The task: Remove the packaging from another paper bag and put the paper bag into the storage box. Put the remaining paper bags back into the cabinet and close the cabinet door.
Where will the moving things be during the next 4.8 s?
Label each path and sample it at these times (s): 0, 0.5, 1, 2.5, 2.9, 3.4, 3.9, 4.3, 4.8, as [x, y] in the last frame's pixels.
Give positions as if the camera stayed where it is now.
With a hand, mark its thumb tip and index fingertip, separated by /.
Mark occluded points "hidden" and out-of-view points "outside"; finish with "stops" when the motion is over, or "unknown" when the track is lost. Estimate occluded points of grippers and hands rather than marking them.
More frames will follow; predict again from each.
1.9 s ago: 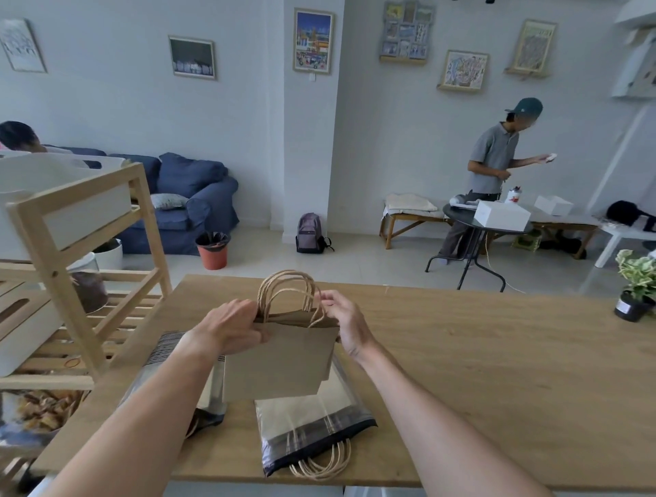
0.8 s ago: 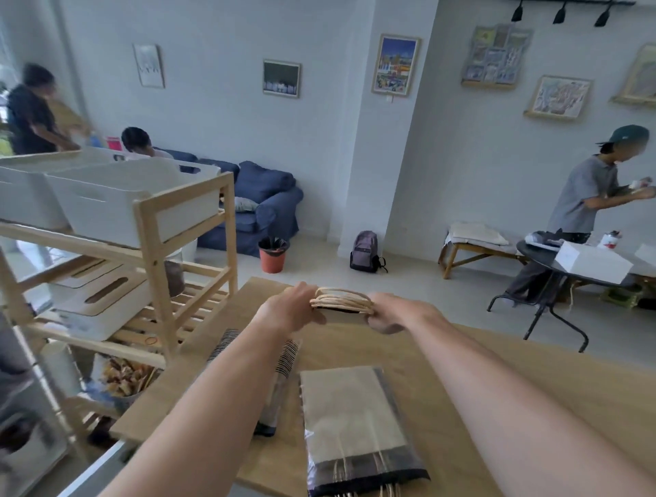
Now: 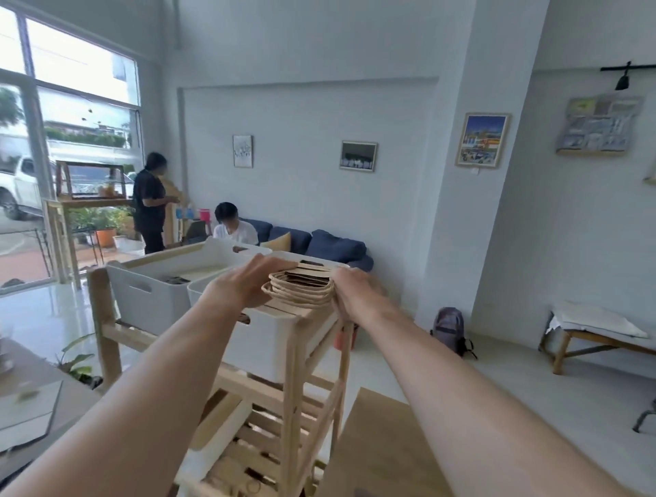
stack of brown paper bags: [303, 283] [266, 297] [272, 302] hidden hidden hidden hidden hidden hidden
right hand: [337, 287]/[334, 280] [291, 316]/[294, 319] [280, 295]/[286, 302] outside outside unknown

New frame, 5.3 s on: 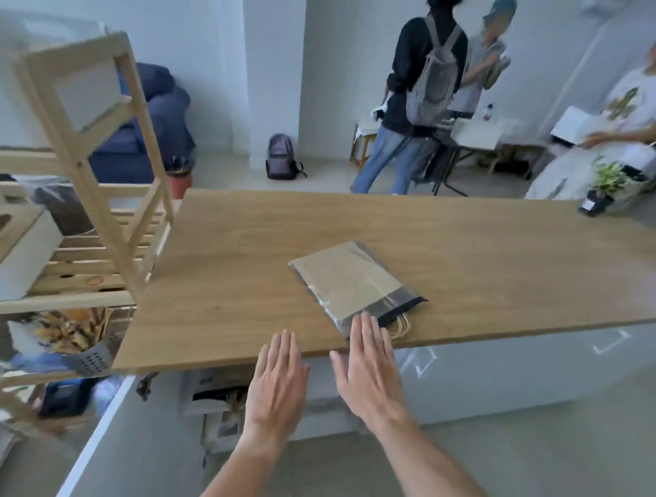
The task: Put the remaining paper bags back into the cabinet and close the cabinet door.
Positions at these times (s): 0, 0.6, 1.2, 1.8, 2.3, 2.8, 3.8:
clear plastic pack of large paper bags: [354, 285] [351, 287] [356, 365] outside [325, 367] [321, 348] [305, 430]
left hand: [303, 366]/[286, 350] [335, 287]/[311, 285] [324, 374]/[299, 350] outside [307, 377]/[294, 359] [303, 365]/[293, 344] [257, 382]/[242, 341]
right hand: [335, 350]/[359, 325] [372, 281]/[396, 264] [382, 362]/[406, 337] outside/[399, 475] [337, 372]/[351, 360] [328, 360]/[346, 345] [310, 368]/[330, 327]

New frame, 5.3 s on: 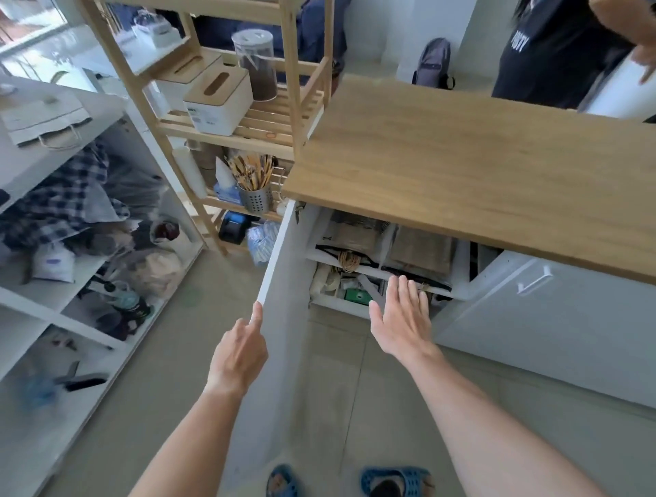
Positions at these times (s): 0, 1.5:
white cabinet door: [273, 348] [365, 300]
left hand: [248, 337]/[250, 301] [422, 248]/[402, 250]
right hand: [376, 299]/[397, 273] [532, 224]/[541, 211]

